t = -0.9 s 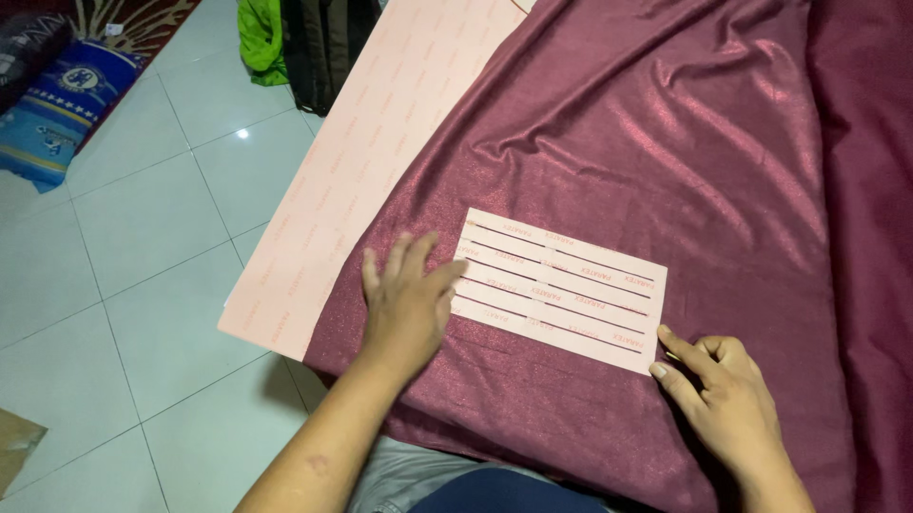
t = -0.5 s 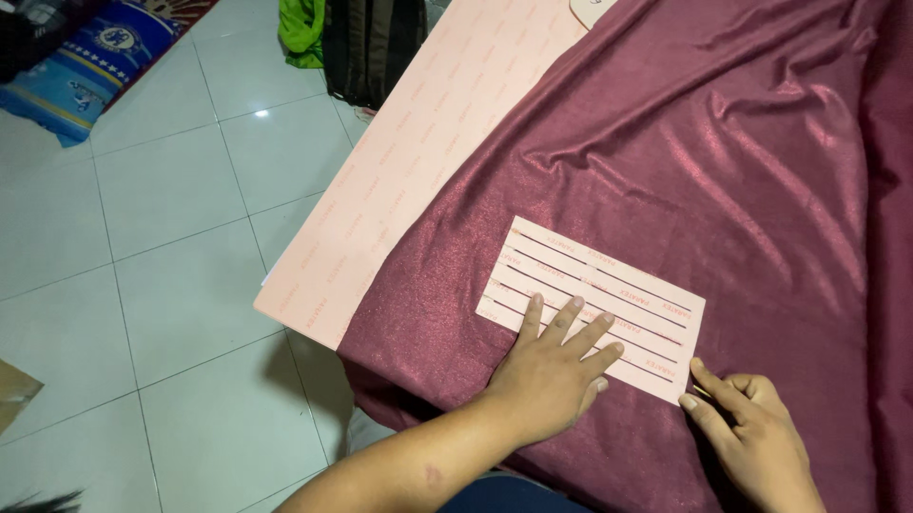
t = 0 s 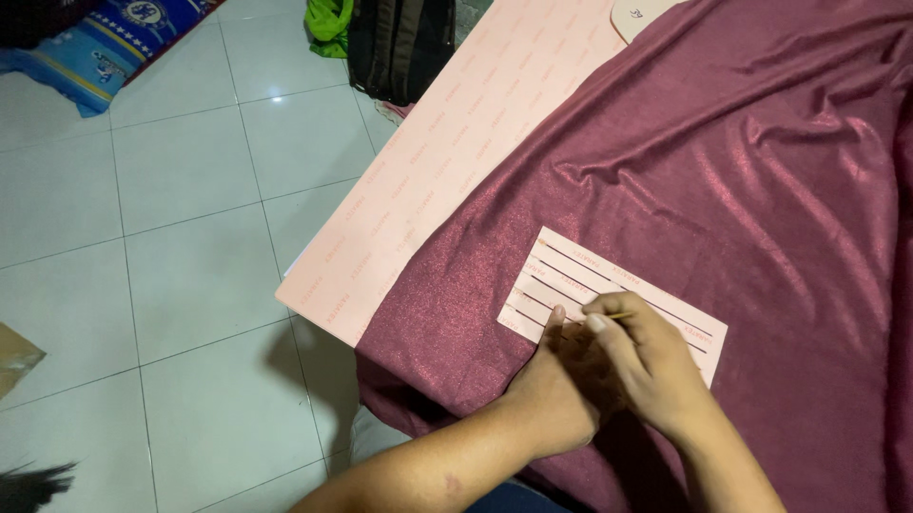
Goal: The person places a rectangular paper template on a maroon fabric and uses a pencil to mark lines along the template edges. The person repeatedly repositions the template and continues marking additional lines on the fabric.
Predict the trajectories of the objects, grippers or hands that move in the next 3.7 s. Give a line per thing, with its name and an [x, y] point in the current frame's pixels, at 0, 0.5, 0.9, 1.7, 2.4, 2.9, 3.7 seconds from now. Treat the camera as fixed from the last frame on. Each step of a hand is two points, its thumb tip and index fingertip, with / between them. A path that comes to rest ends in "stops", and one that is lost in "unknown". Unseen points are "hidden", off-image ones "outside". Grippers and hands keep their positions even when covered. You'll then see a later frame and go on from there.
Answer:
thin yellow-brown pencil: [609, 315] [522, 294] [525, 294] [534, 284] [554, 248] [557, 240] [571, 222]
left hand: [616, 400]/[628, 365] [614, 395]/[629, 372] [613, 401]/[618, 382] [616, 403]/[624, 379] [609, 417]/[615, 385] [610, 413]/[622, 376] [612, 414]/[618, 378]
right hand: [601, 323]/[590, 316] [520, 298]/[521, 296] [520, 296]/[520, 295] [528, 286]/[531, 283] [547, 249]/[550, 249] [556, 231]/[558, 232] [565, 219]/[567, 221]

